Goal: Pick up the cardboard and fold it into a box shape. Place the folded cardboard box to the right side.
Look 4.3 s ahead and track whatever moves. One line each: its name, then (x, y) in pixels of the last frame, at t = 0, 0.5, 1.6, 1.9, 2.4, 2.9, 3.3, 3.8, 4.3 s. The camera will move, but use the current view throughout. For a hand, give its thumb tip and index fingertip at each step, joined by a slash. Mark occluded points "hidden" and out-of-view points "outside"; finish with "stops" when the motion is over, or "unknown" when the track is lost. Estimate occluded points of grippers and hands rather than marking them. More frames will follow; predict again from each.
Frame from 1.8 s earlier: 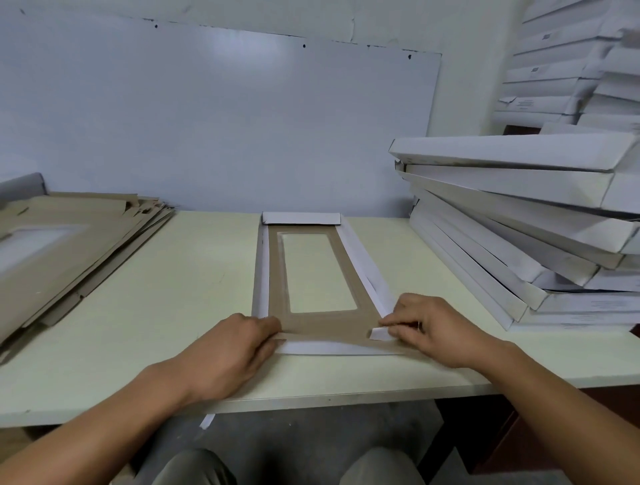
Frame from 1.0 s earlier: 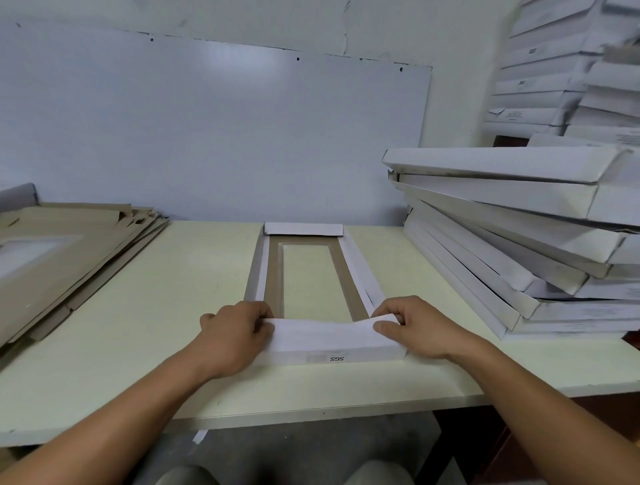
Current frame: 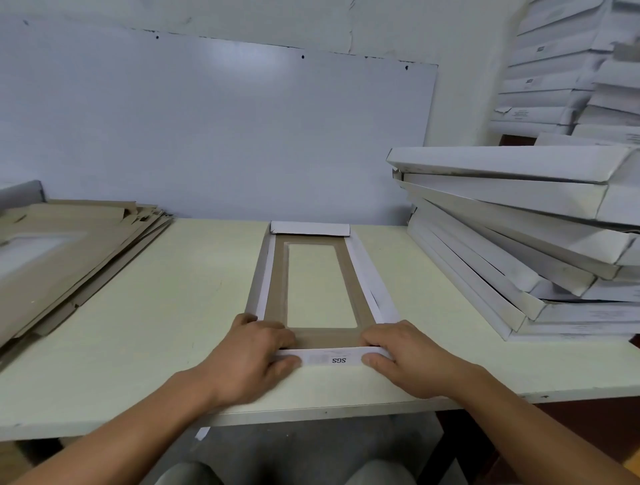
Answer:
white cardboard box with window: (319, 288) (306, 288) (427, 110) (520, 69) (488, 104) (458, 138) stops
brown and white cardboard box blank with window: (36, 257) (36, 257) (36, 257) (36, 257) (36, 257) (36, 257) (36, 257) outside outside
left hand: (299, 352)/(282, 358) (295, 349)/(274, 366) (311, 350)/(309, 337) (311, 351)/(309, 340) unknown
right hand: (364, 352)/(374, 362) (371, 337)/(379, 321) (506, 86)/(509, 113) outside unknown

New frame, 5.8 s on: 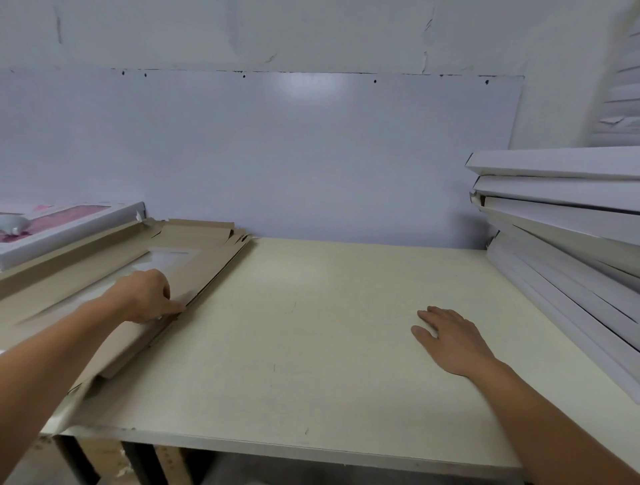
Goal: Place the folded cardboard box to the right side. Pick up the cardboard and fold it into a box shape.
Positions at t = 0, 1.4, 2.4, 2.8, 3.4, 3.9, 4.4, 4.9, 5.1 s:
brown and white cardboard box blank with window: (110, 288) (219, 209) (376, 329) (381, 324) (373, 327) (366, 321) (364, 317) (370, 324) (383, 323)
left hand: (180, 306)/(152, 313) (209, 278)/(220, 264) (254, 341)/(243, 343) (349, 392)/(352, 344) (237, 363)/(240, 325) (271, 328)/(267, 321) (301, 336)/(296, 310) (287, 329)/(288, 289) (395, 403)/(382, 342)
right hand: (417, 324)/(419, 310) (418, 322)/(445, 274) (446, 370)/(436, 347) (336, 385)/(347, 345) (466, 397)/(468, 348) (423, 343)/(413, 345) (415, 347)/(415, 320) (469, 382)/(489, 385) (414, 397)/(432, 402)

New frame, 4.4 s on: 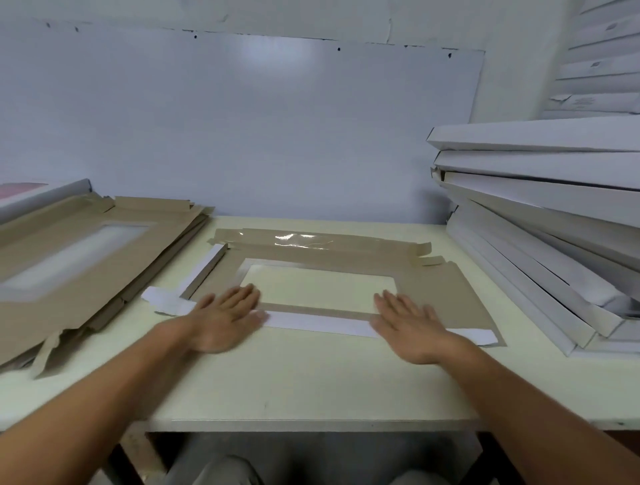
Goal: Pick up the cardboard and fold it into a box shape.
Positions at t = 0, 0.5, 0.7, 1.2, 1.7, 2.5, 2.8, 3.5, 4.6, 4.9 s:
brown and white cardboard box blank with window: (318, 289) (323, 293) (332, 292) (333, 297) (329, 293) (311, 294) (312, 294) (321, 300) (325, 302) (300, 286)
left hand: (262, 313)/(258, 288) (247, 307)/(247, 267) (349, 371)/(339, 314) (320, 438)/(333, 429) (191, 344)/(215, 340) (293, 383)/(298, 330) (188, 356)/(199, 314) (222, 307)/(226, 302) (246, 322)/(249, 272) (373, 445)/(360, 375)
right hand: (375, 318)/(376, 293) (423, 347)/(441, 349) (371, 364)/(387, 368) (270, 333)/(263, 336) (426, 344)/(397, 326) (350, 348)/(353, 311) (413, 352)/(417, 309) (343, 319)/(339, 329) (404, 350)/(438, 352) (301, 343)/(301, 344)

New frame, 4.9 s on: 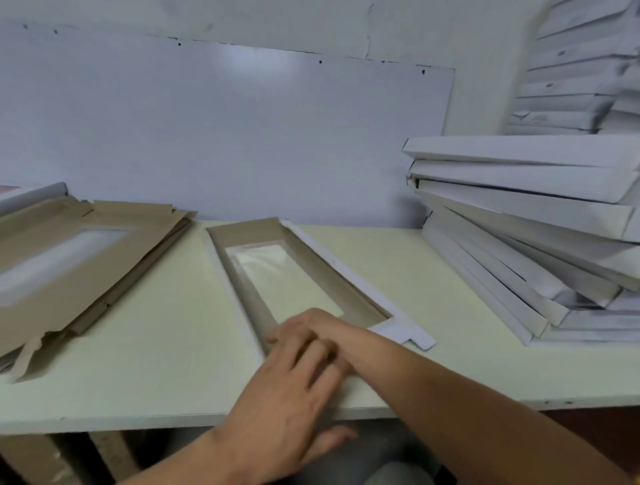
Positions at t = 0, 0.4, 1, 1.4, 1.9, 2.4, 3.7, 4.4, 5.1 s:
brown and white cardboard box blank with window: (285, 285) (284, 281) (298, 282) (302, 279) (300, 278) (288, 304) (325, 287) stops
left hand: (353, 429)/(341, 367) (278, 413)/(291, 352) (256, 329)/(261, 335) (323, 388)/(296, 325) (299, 338)/(315, 329) (177, 371)/(198, 376) (297, 350)/(277, 352) (296, 386)/(276, 389) (299, 360)/(313, 347)
right hand: (286, 340)/(286, 341) (325, 312)/(311, 311) (335, 330)/(329, 339) (302, 344)/(310, 310) (331, 308)/(348, 326) (403, 304)/(377, 300) (353, 350)/(355, 360) (378, 379)/(382, 333) (341, 339)/(324, 332)

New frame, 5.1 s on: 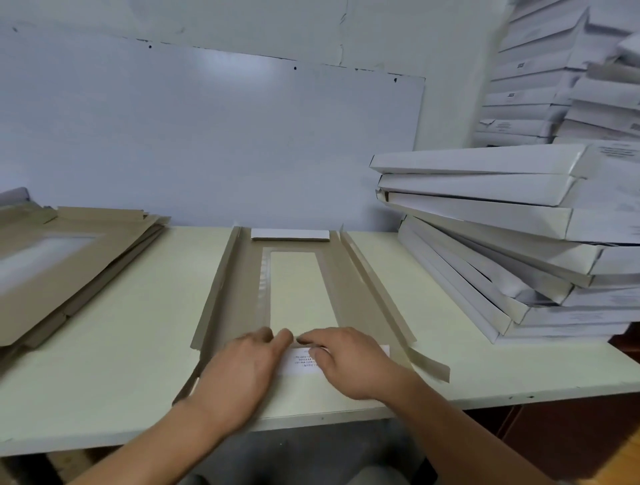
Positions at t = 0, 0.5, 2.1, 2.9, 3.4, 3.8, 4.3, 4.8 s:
left hand: (268, 367)/(282, 353) (286, 429)/(254, 341) (188, 393)/(226, 367) (229, 363)/(238, 351) (203, 408)/(235, 397) (206, 384)/(217, 384) (195, 397)/(234, 413) (198, 403)/(222, 405)
right hand: (312, 344)/(296, 337) (329, 357)/(339, 321) (310, 383)/(302, 386) (408, 308)/(395, 317) (381, 342)/(376, 361) (408, 393)/(385, 381) (401, 381)/(385, 379) (398, 368)/(401, 384)

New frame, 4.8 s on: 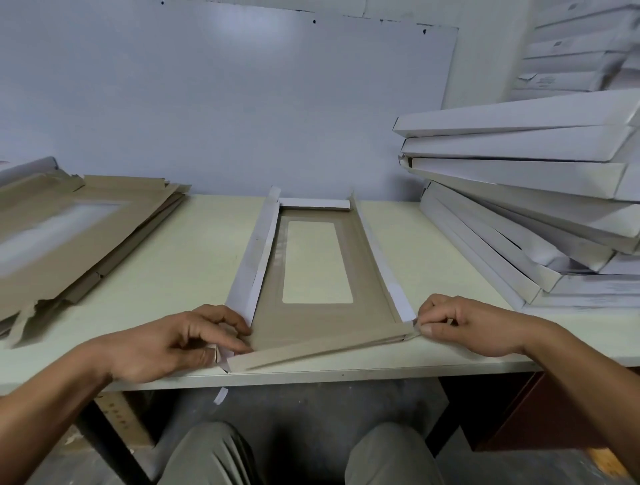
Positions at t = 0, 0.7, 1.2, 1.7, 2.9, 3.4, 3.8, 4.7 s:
brown and white cardboard box blank with window: (315, 264) (315, 265) (315, 264) (314, 266) (313, 265) (296, 277) (274, 286) (320, 263)
left hand: (224, 356)/(247, 359) (229, 361)/(257, 370) (268, 323)/(246, 323) (246, 339)/(265, 330) (304, 334)/(307, 337) (205, 350)/(219, 345) (133, 325)/(147, 335) (279, 339)/(298, 333)
right hand: (419, 331)/(422, 346) (414, 324)/(416, 335) (385, 331)/(392, 336) (406, 339)/(390, 334) (349, 329)/(361, 338) (361, 358)/(338, 328) (363, 297)/(359, 295) (292, 278)/(290, 285)

